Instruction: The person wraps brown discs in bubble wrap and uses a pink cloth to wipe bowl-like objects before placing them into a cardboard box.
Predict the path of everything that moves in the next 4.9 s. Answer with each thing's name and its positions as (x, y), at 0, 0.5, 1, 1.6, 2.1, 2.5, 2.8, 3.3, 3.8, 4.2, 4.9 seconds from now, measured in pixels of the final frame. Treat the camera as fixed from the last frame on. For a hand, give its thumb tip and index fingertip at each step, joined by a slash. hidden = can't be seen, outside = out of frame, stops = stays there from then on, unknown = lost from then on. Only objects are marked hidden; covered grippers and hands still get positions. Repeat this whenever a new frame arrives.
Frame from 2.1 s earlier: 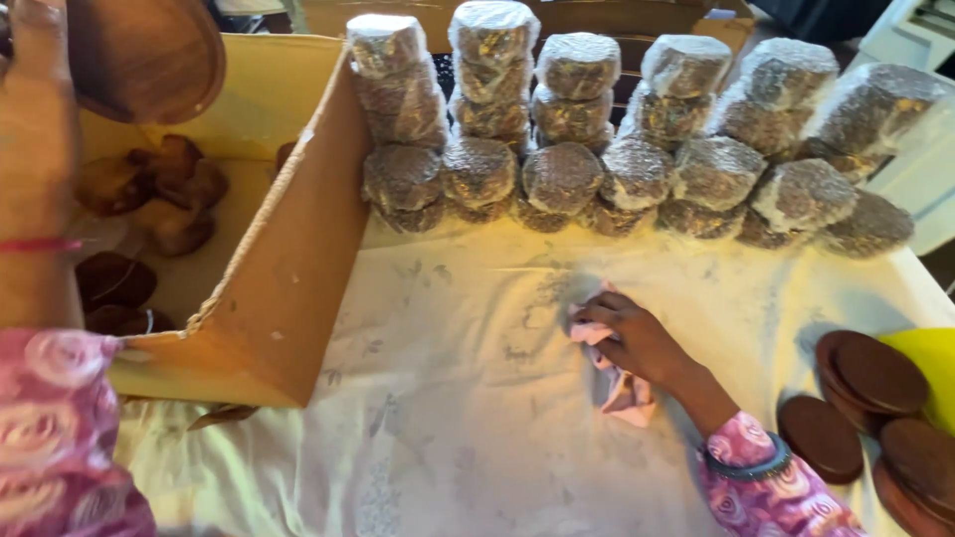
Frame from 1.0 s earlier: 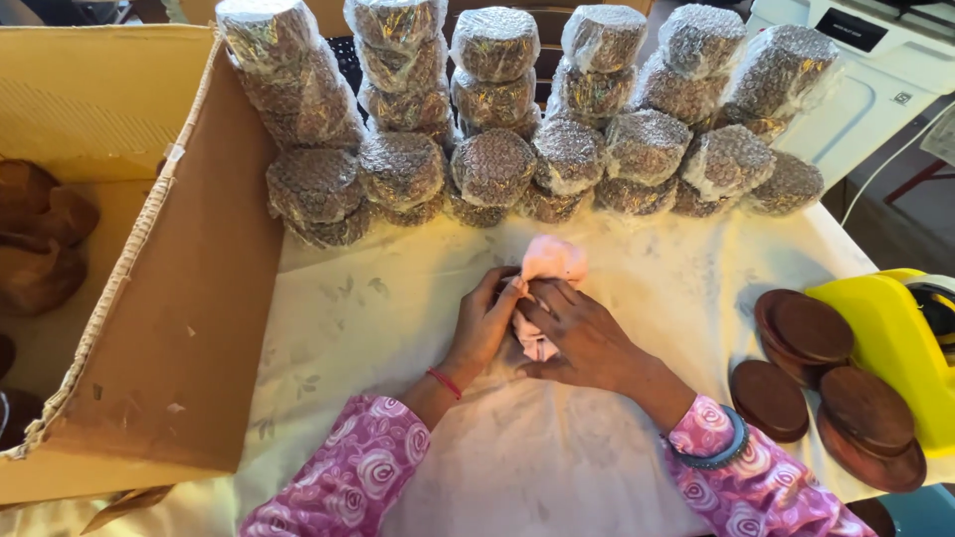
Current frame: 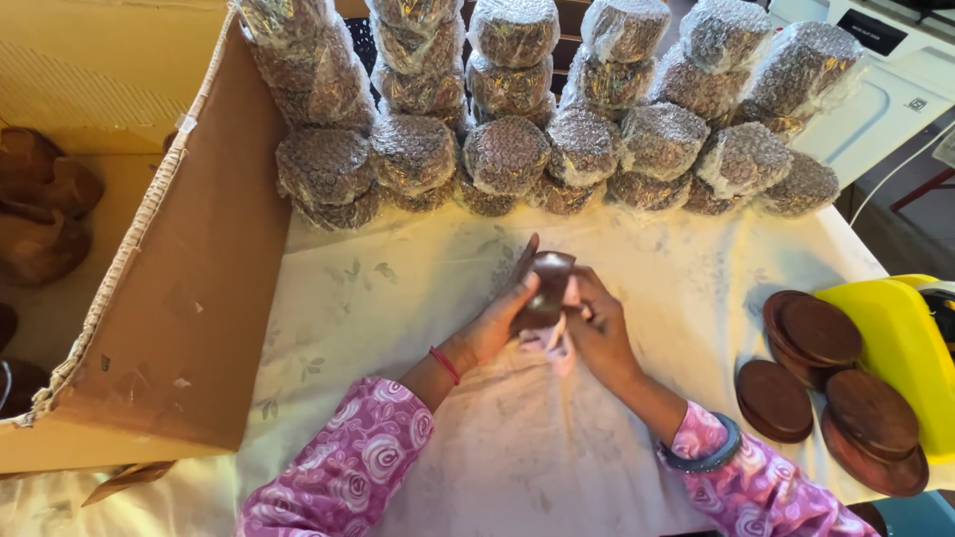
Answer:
brown wooden bowl-like holder: (545, 289) (547, 282) (547, 289) (552, 285) (550, 283) (550, 287) (540, 298) (534, 303) (542, 297) (547, 309) (555, 304)
pink cloth: (555, 334) (562, 320) (563, 302) (573, 327) (569, 328) (576, 319) (558, 332) (562, 283) (565, 353) (576, 261) (586, 275)
left hand: (526, 269)/(542, 244) (527, 272)/(542, 247) (531, 275)/(539, 242) (542, 281)/(535, 237) (539, 277)/(538, 240) (536, 272)/(541, 238) (531, 266)/(560, 253) (526, 268)/(547, 251) (530, 275)/(539, 246) (541, 287)/(555, 256) (553, 323)/(566, 274)
right hand: (563, 312)/(549, 281) (565, 300)/(551, 279) (570, 307)/(553, 268) (571, 296)/(553, 271) (570, 296)/(552, 280) (569, 293)/(555, 288) (553, 318)/(541, 301) (548, 330)/(536, 290) (555, 333)/(542, 306) (580, 295)/(575, 252) (588, 290)/(574, 252)

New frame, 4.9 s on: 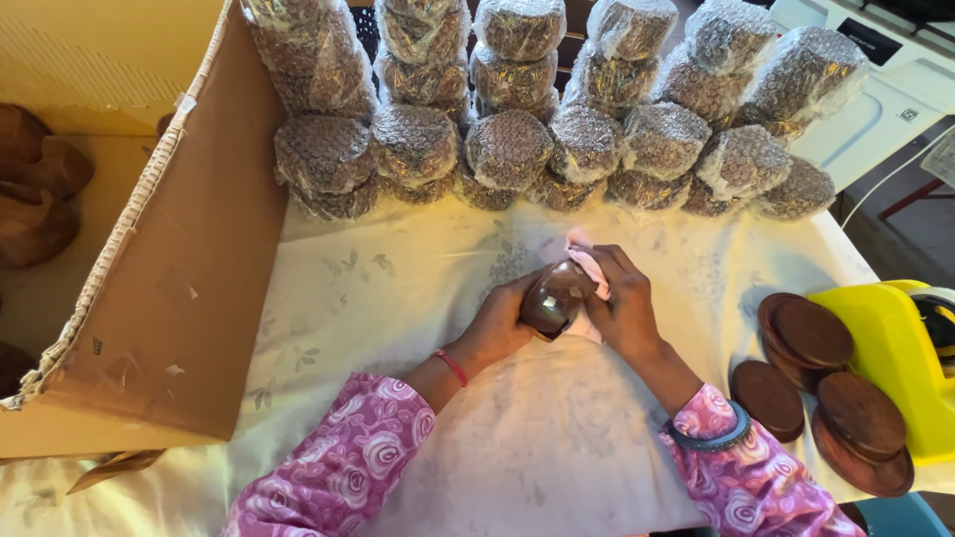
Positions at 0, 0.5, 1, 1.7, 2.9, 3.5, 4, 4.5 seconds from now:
brown wooden bowl-like holder: (554, 300) (553, 305) (567, 316) (558, 303) (551, 310) (552, 310) (561, 297) (561, 298)
pink cloth: (586, 272) (598, 245) (579, 257) (587, 289) (573, 283) (579, 286) (596, 316) (597, 323)
left hand: (551, 319)/(565, 270) (560, 315)/(571, 278) (571, 362)/(569, 275) (567, 347)/(553, 246) (575, 353)/(572, 273) (574, 350)/(571, 259) (571, 349)/(556, 248) (573, 349)/(572, 255)
right hand: (587, 287)/(575, 248) (588, 307)/(562, 262) (585, 296)/(569, 261) (581, 303)/(571, 261) (575, 284)/(560, 266) (578, 282)/(569, 267) (604, 248)/(595, 253) (606, 296)/(595, 270)

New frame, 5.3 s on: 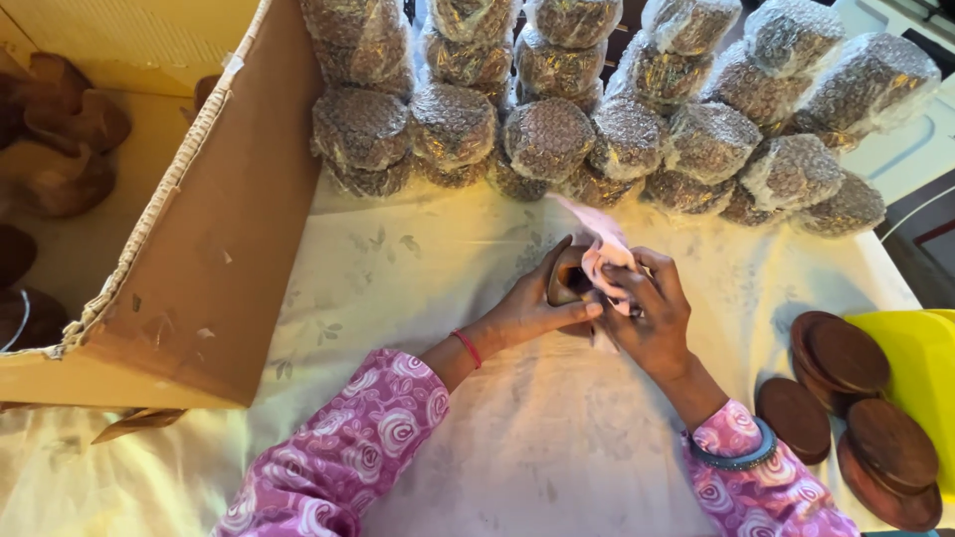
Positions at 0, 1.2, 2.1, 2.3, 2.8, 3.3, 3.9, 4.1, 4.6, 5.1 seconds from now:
brown wooden bowl-like holder: (570, 283) (561, 275) (556, 292) (547, 292) (556, 292) (550, 296) (551, 284) (566, 274) (560, 282) (560, 291)
pink cloth: (604, 254) (609, 271) (580, 301) (579, 277) (573, 338) (576, 314) (562, 328) (578, 317) (564, 323) (564, 338)
left hand: (593, 313)/(570, 235) (582, 303)/(573, 239) (569, 291)/(579, 245) (557, 270)/(566, 238) (568, 295)/(576, 243) (552, 271)/(568, 233) (557, 268)/(565, 233) (562, 274)/(562, 224) (555, 263)/(575, 234) (561, 271)/(578, 239)
right hand: (602, 294)/(610, 265) (583, 305)/(575, 264) (565, 338)/(555, 328) (574, 323)/(554, 298) (575, 325)/(561, 319) (560, 317)/(553, 279) (545, 332)/(544, 282) (580, 301)/(567, 278) (564, 328)/(550, 290) (565, 344)/(545, 316)

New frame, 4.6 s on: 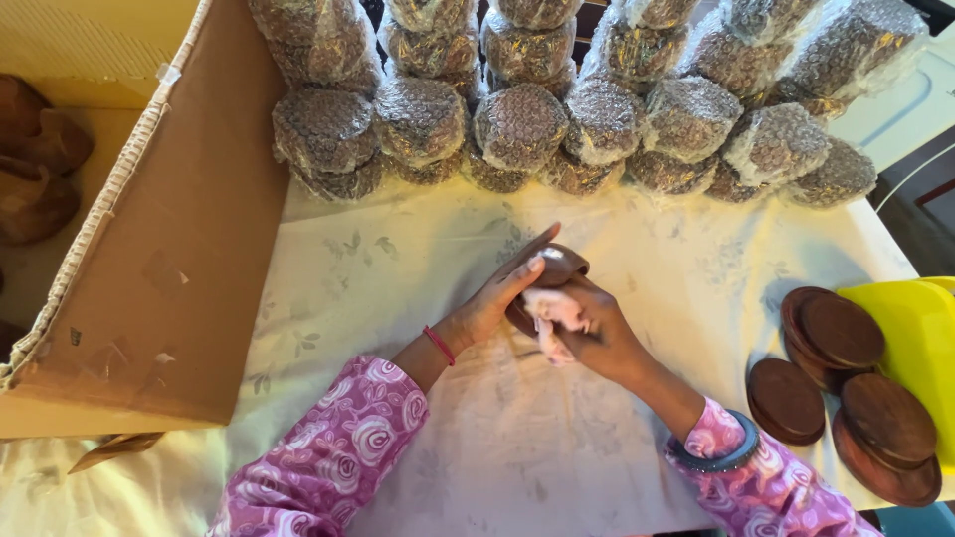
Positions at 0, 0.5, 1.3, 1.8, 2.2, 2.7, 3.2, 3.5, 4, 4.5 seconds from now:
pink cloth: (554, 319) (554, 334) (547, 329) (562, 323) (561, 327) (561, 326) (573, 319) (560, 329) (573, 313) (603, 269)
left hand: (540, 259)/(562, 227) (547, 266)/(565, 233) (547, 262)/(567, 235) (553, 268)/(565, 235) (550, 267)/(568, 238) (552, 266)/(569, 242) (553, 270)/(570, 244) (555, 274)/(578, 255) (554, 274)/(559, 233) (546, 262)/(554, 234)
right hand: (554, 324)/(538, 287) (556, 341)/(534, 313) (526, 346)/(533, 287) (548, 321)/(546, 287) (544, 330)/(553, 301) (535, 332)/(543, 290) (561, 310)/(557, 295) (540, 327)/(543, 293) (567, 305)/(558, 285) (589, 288)/(593, 249)

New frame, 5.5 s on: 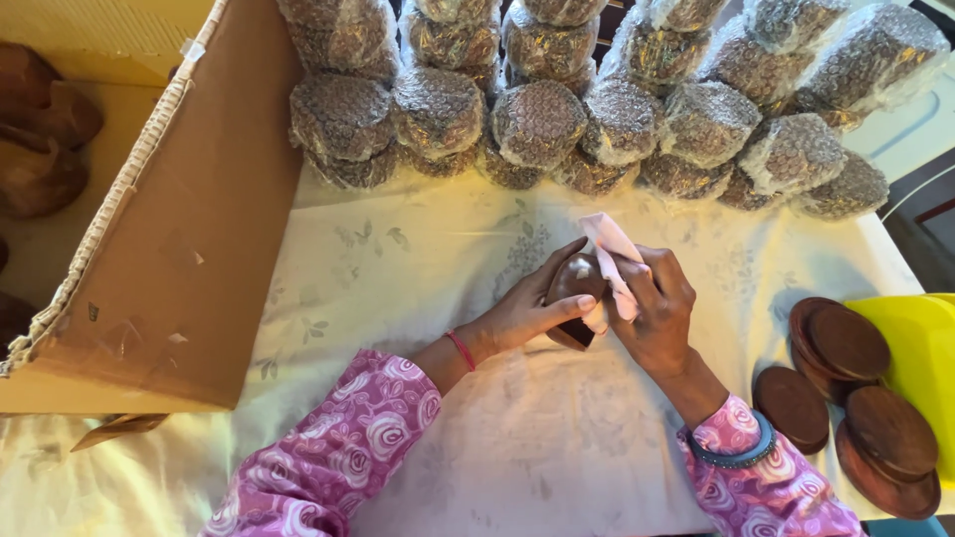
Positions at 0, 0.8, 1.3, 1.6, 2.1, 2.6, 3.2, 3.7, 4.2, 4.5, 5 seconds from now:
brown wooden bowl-like holder: (575, 295) (571, 290) (561, 279) (570, 282) (564, 283) (559, 272) (574, 307) (568, 292) (564, 306) (568, 294) (569, 294)
pink cloth: (612, 265) (608, 253) (599, 281) (585, 311) (585, 338) (557, 330) (624, 280) (590, 275) (574, 250) (590, 280) (601, 279)
left hand: (590, 300)/(584, 239) (581, 283)/(583, 249) (562, 267)/(566, 231) (576, 284)/(572, 233) (572, 289)/(573, 237) (539, 243)/(565, 225) (559, 264)/(545, 291) (565, 267)/(563, 309) (574, 294)/(574, 302) (594, 349)/(579, 312) (595, 341)/(593, 271)
right hand: (611, 282)/(609, 247) (596, 284)/(608, 238) (587, 302)/(592, 264) (570, 319)/(563, 290) (584, 328)/(566, 310) (542, 342)/(548, 305) (622, 270)/(621, 269) (595, 293)/(591, 266) (570, 316)/(568, 290) (588, 293)/(584, 259) (608, 277)/(596, 259)

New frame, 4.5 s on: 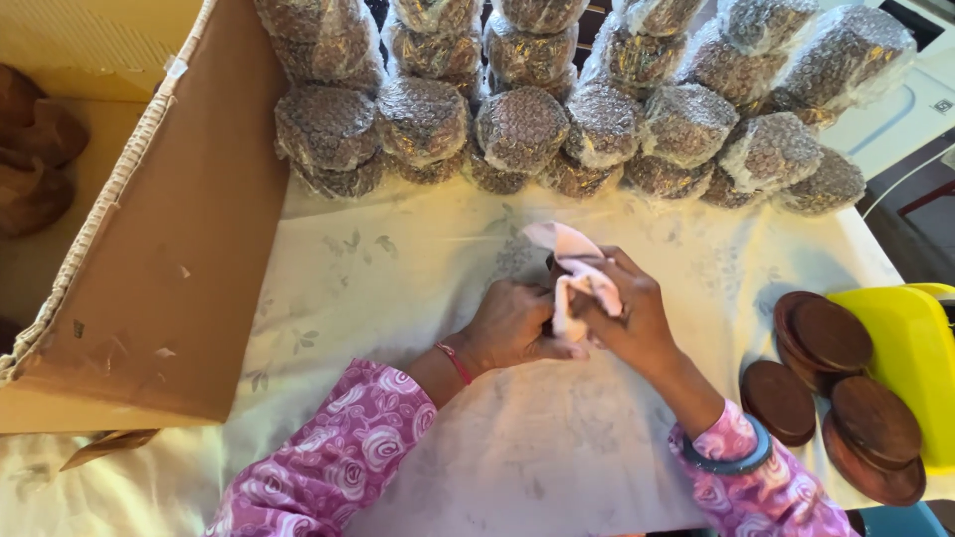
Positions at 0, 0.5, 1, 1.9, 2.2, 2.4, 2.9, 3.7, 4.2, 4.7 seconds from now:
brown wooden bowl-like holder: (557, 298) (558, 298) (558, 301) (569, 333) (575, 340) (578, 341) (582, 334) (567, 312) (575, 324) (560, 292)
pink cloth: (577, 283) (589, 282) (569, 268) (598, 297) (602, 304) (607, 305) (614, 295) (601, 279) (609, 291) (597, 289)
left hand: (584, 351)/(568, 316) (585, 344)/(580, 275) (565, 339)/(577, 309) (588, 382)/(599, 306) (586, 396)/(606, 323) (589, 395)/(607, 326) (595, 384)/(605, 332) (582, 354)/(586, 317) (596, 363)/(601, 323) (581, 322)/(588, 300)
right hand: (576, 297)/(571, 263) (595, 280)/(584, 263) (571, 311)/(560, 271) (586, 283)/(595, 286) (588, 279)/(595, 288) (590, 279)/(595, 287) (603, 272)/(609, 275) (607, 269)/(597, 266) (606, 281)/(609, 277) (603, 293)/(591, 269)

